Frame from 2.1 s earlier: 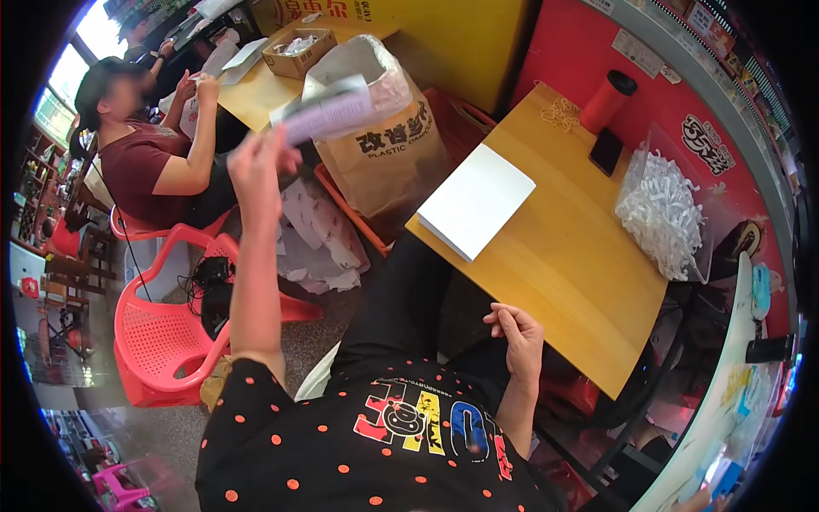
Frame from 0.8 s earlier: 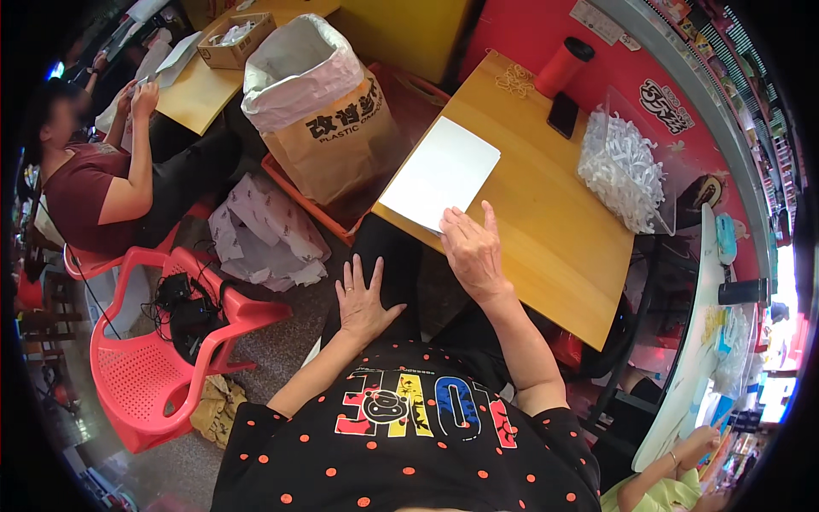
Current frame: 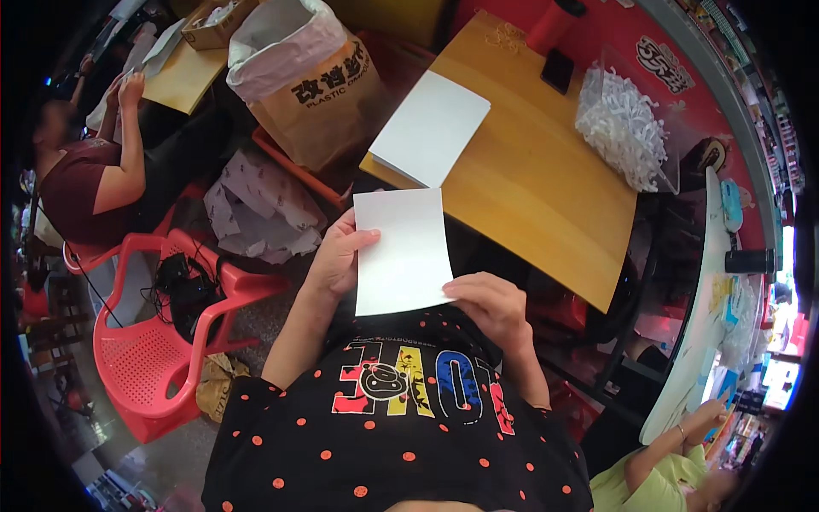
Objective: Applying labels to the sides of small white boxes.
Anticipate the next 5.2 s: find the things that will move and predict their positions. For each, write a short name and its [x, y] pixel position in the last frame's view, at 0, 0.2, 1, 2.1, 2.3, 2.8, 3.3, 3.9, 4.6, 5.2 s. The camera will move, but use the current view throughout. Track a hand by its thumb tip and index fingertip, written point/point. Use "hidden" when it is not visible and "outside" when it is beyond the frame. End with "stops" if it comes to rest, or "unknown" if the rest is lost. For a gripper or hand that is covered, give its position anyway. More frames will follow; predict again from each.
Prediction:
white printed card sleeve: [402, 251] [418, 257] [437, 277] [432, 271] [431, 273] [420, 269] [425, 254] [421, 238] [415, 227] [412, 221]
left hand: [378, 230]/[386, 201] [388, 258]/[406, 236] [378, 292]/[390, 274] [413, 289]/[421, 278] [408, 287]/[418, 280] [399, 281]/[408, 271] [398, 259]/[412, 254] [395, 240]/[412, 239] [405, 236]/[413, 229] [405, 240]/[409, 225]
right hand: [455, 298]/[452, 286] [471, 281]/[470, 278] [477, 282]/[475, 277] [472, 280]/[477, 274] [470, 277]/[473, 267] [458, 269]/[456, 259] [461, 254]/[460, 247] [456, 238]/[450, 230] [448, 229]/[441, 227] [457, 240]/[463, 239]

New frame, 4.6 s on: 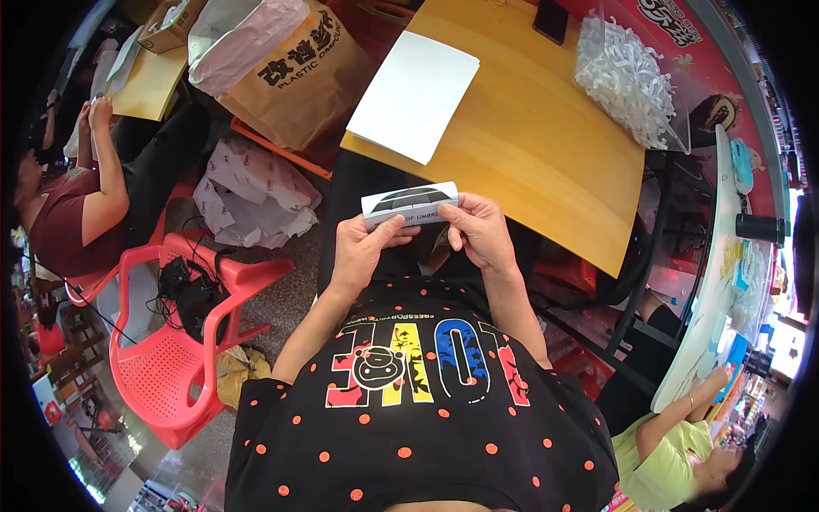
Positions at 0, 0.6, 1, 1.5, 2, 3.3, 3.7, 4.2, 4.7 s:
right hand: [445, 205]/[437, 202] [456, 219]/[462, 217] [455, 215]/[462, 210] [453, 208]/[458, 203] [453, 209]/[460, 203] [456, 201]/[459, 197] [453, 205]/[456, 194] [461, 206]/[456, 205] [457, 206]/[460, 210]

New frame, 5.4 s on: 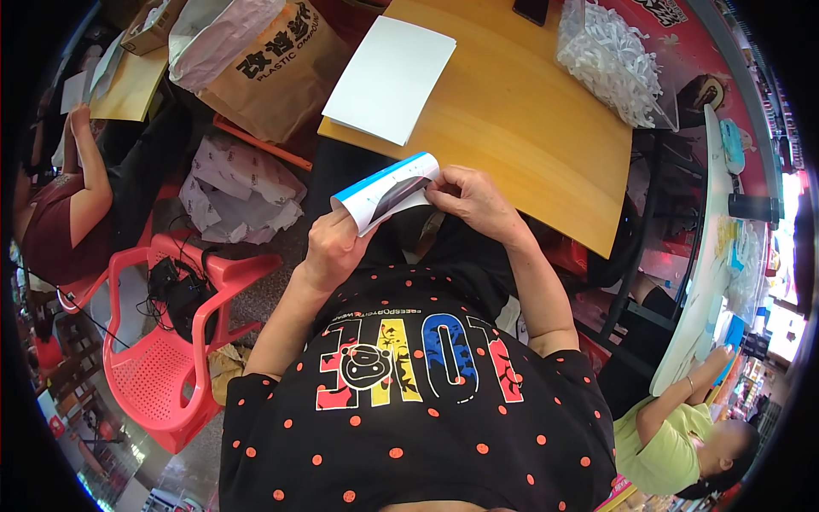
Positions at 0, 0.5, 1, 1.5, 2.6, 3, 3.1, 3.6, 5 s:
white printed card sleeve: [385, 192] [381, 188] [392, 189] [403, 191] [395, 174] [393, 176] [400, 179] [397, 179] hidden
left hand: [379, 216]/[378, 198] [375, 213]/[376, 196] [383, 215]/[387, 197] [391, 219]/[395, 199] [378, 179]/[390, 176] [380, 184]/[389, 178] [385, 187]/[393, 182] [393, 185]/[390, 179] [236, 91]/[208, 77]
right hand: [430, 192]/[434, 194] [443, 191]/[444, 195] [439, 191]/[441, 196] [507, 258]/[514, 256] [448, 173]/[451, 176] [436, 177]/[433, 166] [429, 180]/[424, 169] [424, 180]/[419, 175] [423, 177]/[431, 147]

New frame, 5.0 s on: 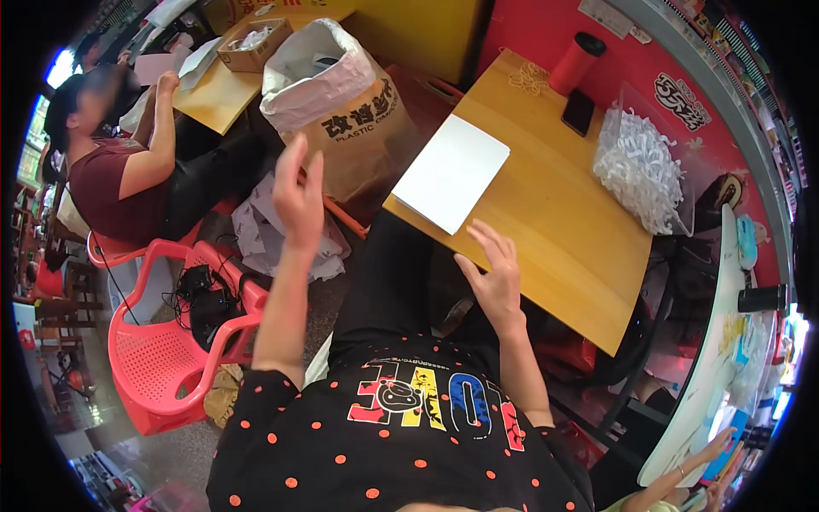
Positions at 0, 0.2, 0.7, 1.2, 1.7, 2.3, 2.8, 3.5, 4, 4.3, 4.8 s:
white printed card sleeve: [452, 173] [452, 173] [452, 173] [452, 165] [422, 274] [437, 291] [451, 274] [442, 271] stops
left hand: [325, 150]/[303, 128] [392, 274]/[354, 234] [404, 289]/[371, 244] [404, 289]/[371, 244] [371, 231]/[411, 236] [412, 303]/[430, 301] [395, 282]/[404, 267] [419, 288]/[429, 278] [415, 278]/[426, 274] stops
right hand: [463, 263]/[474, 240] [447, 238]/[459, 202] [448, 233]/[452, 207] [474, 220]/[465, 200] [473, 308]/[461, 294] [478, 283]/[471, 278] [489, 278]/[489, 274] [478, 277]/[482, 277] [475, 276]/[476, 272] stops

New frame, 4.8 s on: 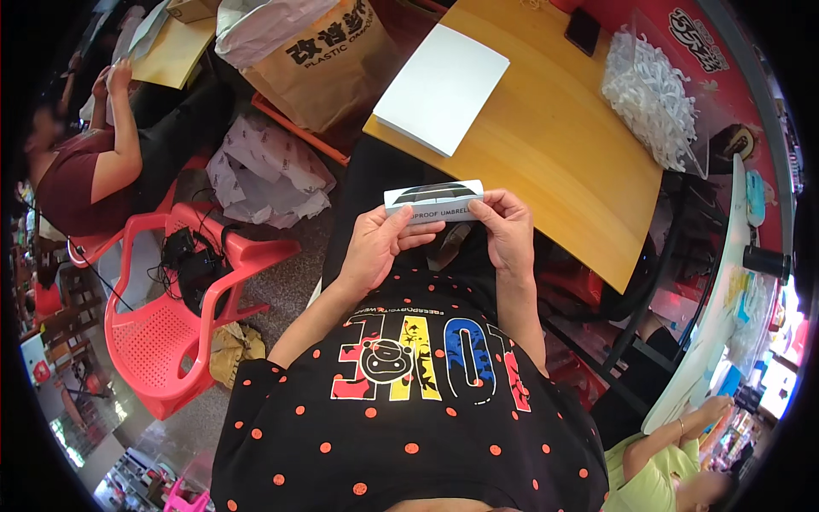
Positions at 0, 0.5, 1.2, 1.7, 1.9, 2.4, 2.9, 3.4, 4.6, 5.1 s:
white printed card sleeve: [434, 202] [426, 198] [422, 198] [418, 193] [418, 196] [416, 199] [417, 201] [422, 211] [430, 213] [443, 217]
white adhesive backing strip: hidden hidden hidden hidden hidden hidden hidden hidden [457, 232] [585, 198]
left hand: [406, 206]/[426, 201] [410, 209]/[422, 200] [412, 219]/[420, 204] [409, 217]/[417, 201] [409, 220]/[417, 203] [410, 224]/[416, 206] [407, 227]/[414, 210] [412, 237]/[418, 221] [414, 243]/[424, 224] [428, 235]/[438, 224]
right hand: [473, 204]/[477, 200] [466, 203]/[467, 198] [469, 219]/[474, 213] [461, 217]/[470, 212] [461, 218]/[467, 211] [462, 217]/[467, 209] [472, 208]/[475, 202] [467, 215]/[468, 216] [472, 244]/[475, 248] [639, 233]/[641, 229]

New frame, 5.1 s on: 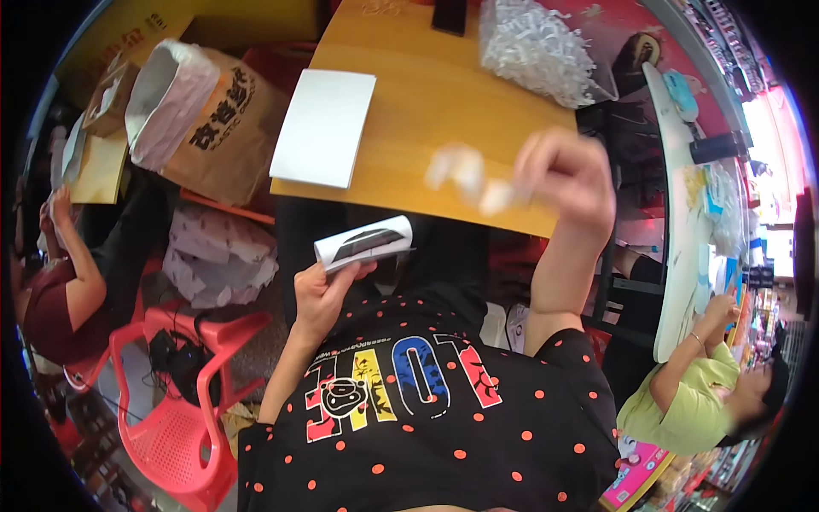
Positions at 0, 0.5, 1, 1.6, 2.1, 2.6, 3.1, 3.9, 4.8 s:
white printed card sleeve: [363, 243] [347, 227] [359, 210] [359, 220] [363, 218] [368, 233] [117, 109] hidden hidden
white adhesive backing strip: [466, 177] [561, 70] hidden hidden hidden hidden hidden hidden hidden
left hand: [356, 264]/[361, 251] [329, 244]/[341, 231] [338, 225]/[351, 214] [343, 230]/[353, 226] [344, 221]/[356, 218] [326, 242]/[330, 246] [111, 144]/[117, 150] [337, 261]/[291, 229] [333, 258]/[292, 227]
right hand: [536, 186]/[538, 181] [565, 70]/[566, 67] [409, 210]/[415, 206] [384, 218]/[378, 206] [398, 211]/[388, 210] [407, 223]/[409, 236] [428, 207]/[414, 212] [351, 188]/[347, 152] [351, 187]/[347, 170]

